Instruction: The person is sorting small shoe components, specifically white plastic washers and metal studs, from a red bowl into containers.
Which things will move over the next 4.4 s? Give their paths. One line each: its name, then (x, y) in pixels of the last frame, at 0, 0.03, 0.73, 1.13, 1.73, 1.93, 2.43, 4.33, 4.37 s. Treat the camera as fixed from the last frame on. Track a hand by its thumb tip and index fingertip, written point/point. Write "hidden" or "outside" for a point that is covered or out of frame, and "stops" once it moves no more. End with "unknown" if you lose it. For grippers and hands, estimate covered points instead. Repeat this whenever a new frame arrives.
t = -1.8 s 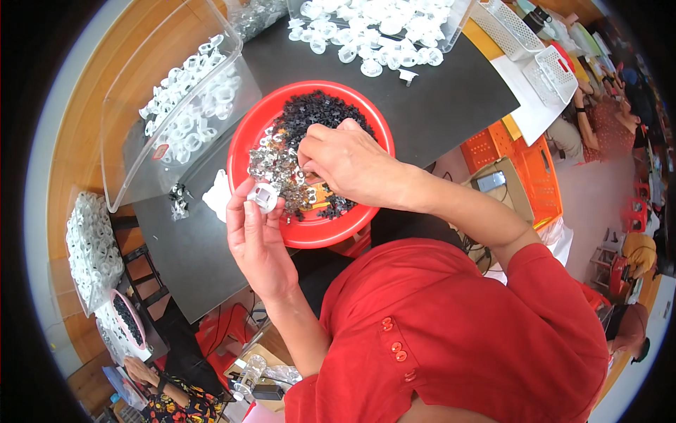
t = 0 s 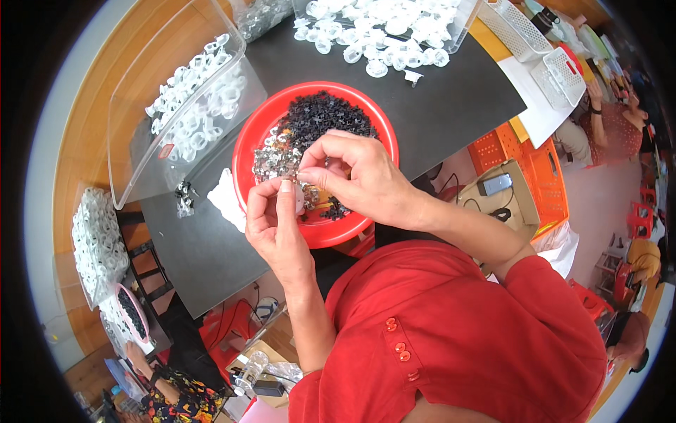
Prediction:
white round plastic piece: (298, 199) (299, 199) (299, 188) (306, 181) (305, 181) (304, 183) (294, 179) (301, 190) (301, 190)
small metal clip: (295, 177) (294, 177) (305, 160) (311, 176) (309, 176) (308, 176) (296, 177) hidden hidden
left hand: (285, 182)/(289, 182) (286, 182)/(289, 182) (278, 184)/(294, 163) (287, 181)/(295, 157) (289, 181)/(298, 164) (284, 181)/(293, 164) (294, 186)/(284, 161) (315, 178)/(315, 175) (315, 178)/(315, 175)
right hand: (308, 171)/(312, 166) (309, 175)/(312, 170) (318, 171)/(322, 164) (329, 182)/(330, 174) (325, 186)/(323, 176) (325, 173)/(329, 162) (307, 169)/(303, 169) (330, 163)/(333, 164) (330, 165)/(332, 165)

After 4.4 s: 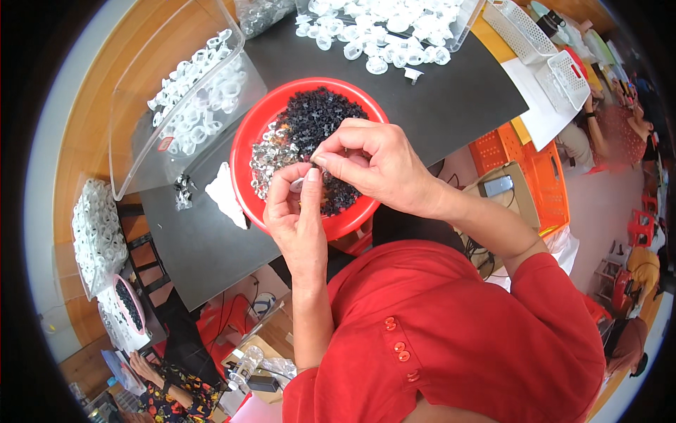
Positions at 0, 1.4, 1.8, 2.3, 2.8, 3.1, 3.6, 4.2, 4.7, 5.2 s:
white round plastic piece: (298, 185) (304, 170) (306, 172) hidden hidden hidden hidden hidden hidden hidden
white round plastic piece: (324, 42) (324, 42) (324, 42) (324, 42) (324, 42) (324, 42) (324, 42) (311, 71) (281, 178) (260, 188)
left hand: (311, 173)/(312, 170) (294, 181)/(296, 156) (295, 180)/(297, 158) (128, 121)/(182, 73) (280, 179)/(281, 167) (288, 185)/(290, 174) (293, 187)/(294, 177) (291, 183)/(288, 165) (276, 186)/(269, 163) (259, 197)/(247, 174)
right hand: (326, 160)/(329, 161) (318, 180)/(317, 171) (320, 183)/(317, 173) (562, 409)/(569, 391) (582, 420)/(567, 417) outside (338, 31)/(344, 45) (318, 58)/(308, 60) (287, 134)/(286, 127) (324, 158)/(321, 153)

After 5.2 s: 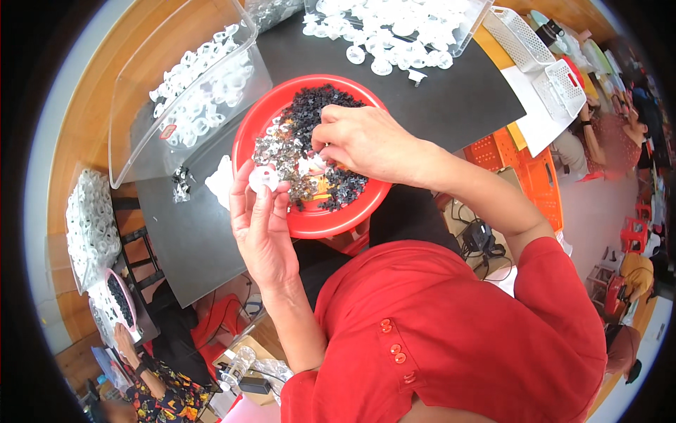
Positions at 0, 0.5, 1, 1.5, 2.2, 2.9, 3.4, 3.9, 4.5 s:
white round plastic piece: (264, 180) (271, 185) (277, 189) (277, 190) (300, 187) (280, 177) (290, 163) (288, 162) (279, 169)
small metal clip: hidden hidden hidden hidden (291, 165) (299, 149) (295, 164) (291, 160) (281, 168)
left hand: (262, 189)/(250, 166) (263, 187)/(260, 169) (279, 182)/(273, 172) (286, 179)/(280, 173) (286, 171)/(290, 167) (266, 174)/(272, 152) (278, 171)/(277, 143) (277, 170)/(274, 141) (275, 174)/(267, 149)
right hand: (329, 153)/(325, 148) (321, 160)/(328, 150) (315, 154)/(321, 147) (311, 161)/(313, 152) (301, 165)/(298, 166) (308, 149)/(313, 146) (310, 169)/(306, 159) (306, 153)/(312, 146) (293, 158)/(289, 157)

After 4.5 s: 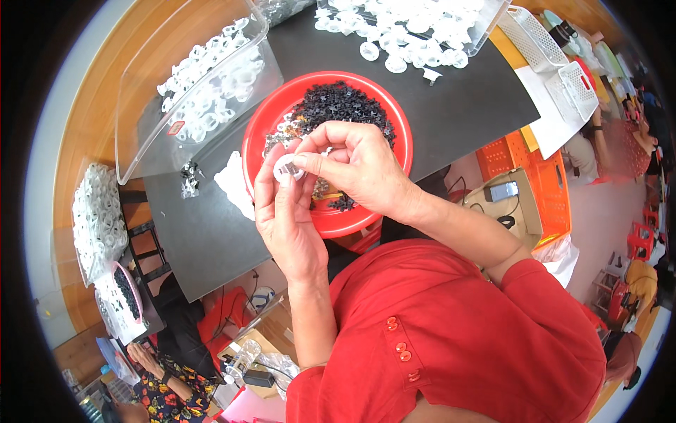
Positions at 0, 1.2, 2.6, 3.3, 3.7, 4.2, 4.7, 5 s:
white round plastic piece: (288, 169) (277, 178) hidden (310, 191) (312, 190) (310, 188) (318, 182) (319, 171)
small metal clip: (290, 167) (279, 177) hidden hidden hidden hidden hidden hidden
small black plastic insert: hidden hidden (322, 170) (307, 175) (309, 174) (313, 169) (319, 161) (321, 166)
left hand: (285, 173)/(277, 147) (270, 178)/(266, 152) (319, 178)/(312, 165) (294, 178)/(307, 177) (298, 178)/(307, 174) (295, 174)/(303, 171) (303, 173)/(315, 164) (303, 173)/(312, 147)
right hand: (303, 157)/(300, 156) (358, 162)/(353, 155) (331, 165)/(329, 176) (330, 172)/(332, 165) (331, 176)/(331, 167) (330, 168)/(334, 161) (333, 162)/(334, 155) (337, 167)/(341, 157)

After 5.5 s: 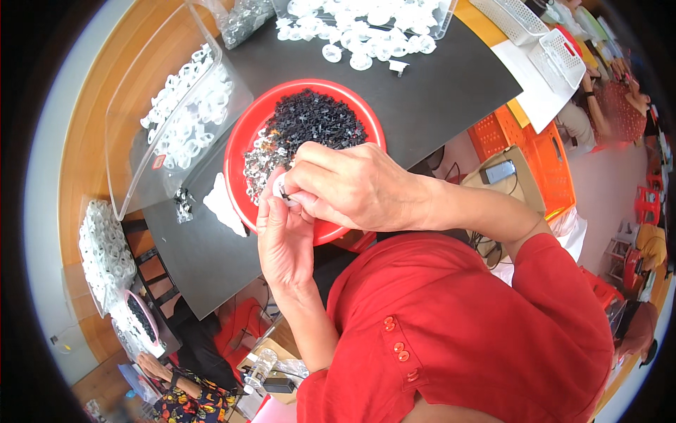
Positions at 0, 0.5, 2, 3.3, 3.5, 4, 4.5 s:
white round plastic piece: (332, 53) (332, 53) (316, 66) (247, 200) (255, 197) (278, 194) (286, 201)
left hand: (272, 198)/(278, 170) (283, 199)/(273, 181) (253, 205)/(257, 181) (237, 209)/(239, 179) (246, 210)/(238, 182) (270, 194)/(270, 177) (277, 189)/(279, 185)
right hand: (305, 193)/(303, 184) (299, 202)/(296, 188) (321, 62)/(320, 55) (318, 153)/(318, 147) (318, 170)/(315, 166) (294, 174)/(291, 174) (286, 178)/(278, 178)

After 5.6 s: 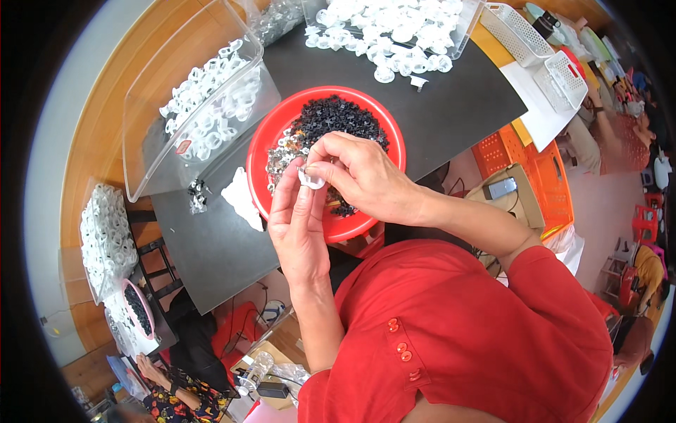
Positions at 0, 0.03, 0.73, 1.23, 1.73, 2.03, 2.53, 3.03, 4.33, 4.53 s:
white round plastic piece: (312, 177) (312, 176) (304, 175) (300, 181) (302, 180) (290, 186) (288, 194) (290, 194) (312, 186) (313, 174)
small metal clip: (304, 169) (305, 169) (303, 175) (302, 180) (303, 177) (292, 188) (290, 194) hidden hidden hidden
left hand: (306, 185)/(297, 161) (306, 185)/(296, 161) (301, 186)/(290, 160) (297, 183)/(289, 158) (298, 183)/(286, 164) (282, 189)/(278, 168) (281, 194)/(277, 176) (294, 188)/(294, 176) (291, 183)/(304, 169) (297, 182)/(301, 159)
right hand: (322, 166)/(322, 164) (322, 167)/(321, 165) (323, 177)/(320, 174) (313, 175)/(310, 174) (316, 172)/(313, 169) (335, 143)/(328, 140) (338, 173)/(342, 165) (333, 166)/(337, 159) (324, 176)/(326, 168) (329, 174)/(334, 166)

